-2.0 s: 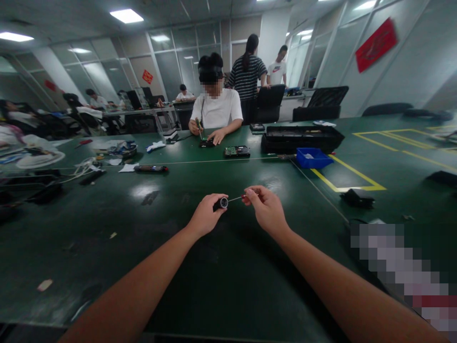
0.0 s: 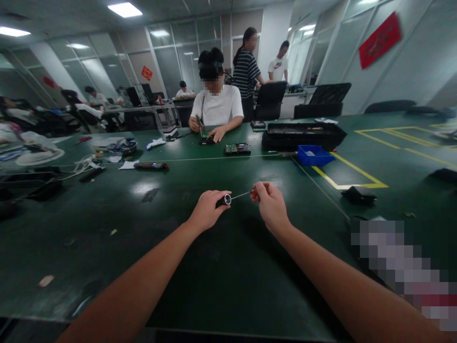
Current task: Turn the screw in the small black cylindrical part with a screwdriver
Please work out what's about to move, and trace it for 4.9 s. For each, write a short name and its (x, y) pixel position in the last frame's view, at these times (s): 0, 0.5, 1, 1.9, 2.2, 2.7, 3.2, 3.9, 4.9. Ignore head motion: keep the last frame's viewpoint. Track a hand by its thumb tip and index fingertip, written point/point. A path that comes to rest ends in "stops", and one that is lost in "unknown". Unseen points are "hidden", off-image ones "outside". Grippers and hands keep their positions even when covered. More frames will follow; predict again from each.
small black cylindrical part: (225, 200) (224, 199) (222, 198) (222, 199) (225, 201) (222, 197) (248, 210) (203, 192) hidden
thin precision screwdriver: (249, 192) (247, 193) (244, 195) (246, 192) (251, 195) (256, 183) (260, 180) (258, 187) (256, 189)
tiny dark insert piece: hidden hidden hidden hidden (236, 209) (236, 209) (254, 212) hidden hidden
left hand: (229, 206)/(232, 193) (228, 205)/(231, 192) (226, 205)/(229, 192) (226, 203)/(229, 190) (229, 207)/(233, 194) (226, 200)/(227, 188) (252, 212)/(255, 207) (208, 184)/(212, 185) unknown
right hand: (257, 182)/(253, 188) (250, 183)/(249, 191) (246, 192)/(243, 194) (252, 183)/(248, 187) (259, 182)/(256, 189) (264, 178)/(261, 180) (267, 179)/(262, 177) (265, 180)/(261, 183) (263, 181)/(259, 185)

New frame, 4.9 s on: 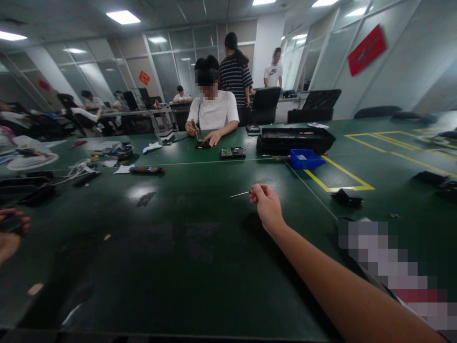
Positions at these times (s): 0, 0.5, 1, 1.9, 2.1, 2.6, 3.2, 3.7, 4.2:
small black cylindrical part: hidden hidden (47, 214) (197, 192) (214, 198) (220, 207) (218, 202) stops
thin precision screwdriver: (249, 192) (249, 192) (249, 191) (248, 192) (249, 192) (246, 192) (239, 195) stops
right hand: (255, 184)/(252, 188) (254, 185)/(252, 188) (255, 185)/(252, 189) (255, 185)/(251, 188) (255, 185)/(251, 187) (249, 184)/(247, 189) (243, 189)/(241, 190) (239, 189)/(245, 204) (241, 191)/(237, 197)

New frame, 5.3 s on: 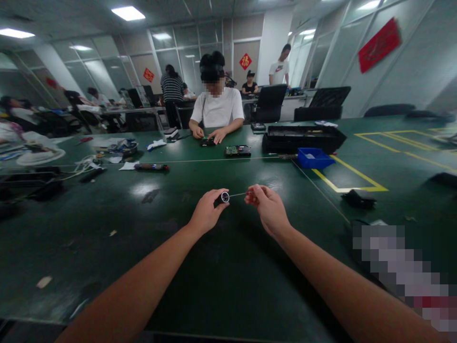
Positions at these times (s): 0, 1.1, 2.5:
left hand: (226, 202)/(229, 191) (230, 211)/(234, 198) (236, 203)/(235, 205)

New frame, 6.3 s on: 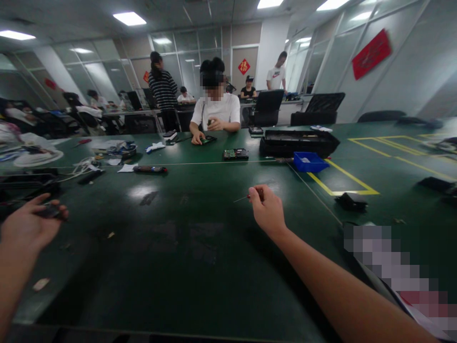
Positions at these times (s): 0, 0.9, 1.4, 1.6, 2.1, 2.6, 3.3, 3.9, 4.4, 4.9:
small black cylindrical part: (49, 212) (219, 201) (218, 204) (217, 203) (218, 202) (219, 203) (219, 201) (221, 205) (222, 209) (223, 209)
thin precision screwdriver: (248, 197) (246, 196) (242, 196) (240, 198) (239, 198) (238, 200) (240, 197) (244, 198) (239, 201) (244, 199)
left hand: (54, 211)/(50, 198) (220, 200)/(225, 190) (220, 208)/(226, 199) (221, 207)/(224, 196) (222, 208)/(226, 196) (222, 208)/(226, 196) (222, 206)/(226, 195) (224, 211)/(229, 199) (225, 214)/(232, 201) (224, 214)/(230, 203)
right hand: (251, 188)/(249, 193) (248, 190)/(248, 194) (246, 192)/(243, 193) (244, 193)/(241, 193) (242, 193)/(241, 196) (240, 198)/(238, 200) (246, 189)/(243, 193) (250, 188)/(247, 193) (240, 196)/(239, 198) (247, 191)/(246, 195)

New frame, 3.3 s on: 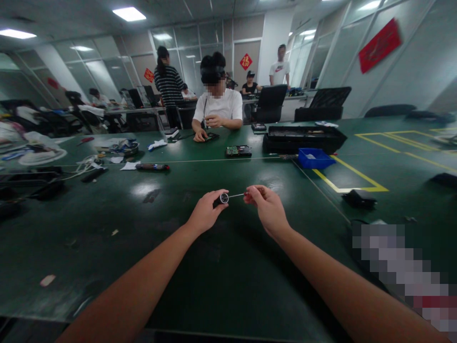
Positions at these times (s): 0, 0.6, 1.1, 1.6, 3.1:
small black cylindrical part: (222, 199) (225, 203) (226, 207) (226, 206) (231, 205)
left hand: (225, 204)/(229, 192) (228, 209)/(233, 196) (229, 212)/(235, 199) (228, 211)/(234, 201) (238, 210)/(237, 203)

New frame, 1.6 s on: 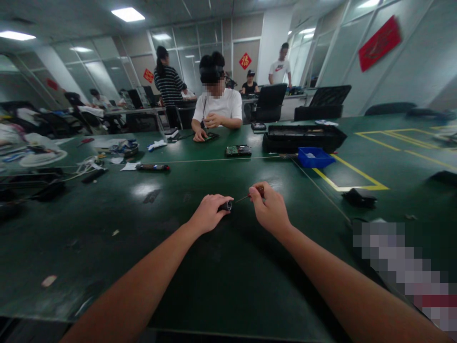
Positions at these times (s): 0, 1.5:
left hand: (228, 211)/(234, 200) (238, 209)/(237, 203)

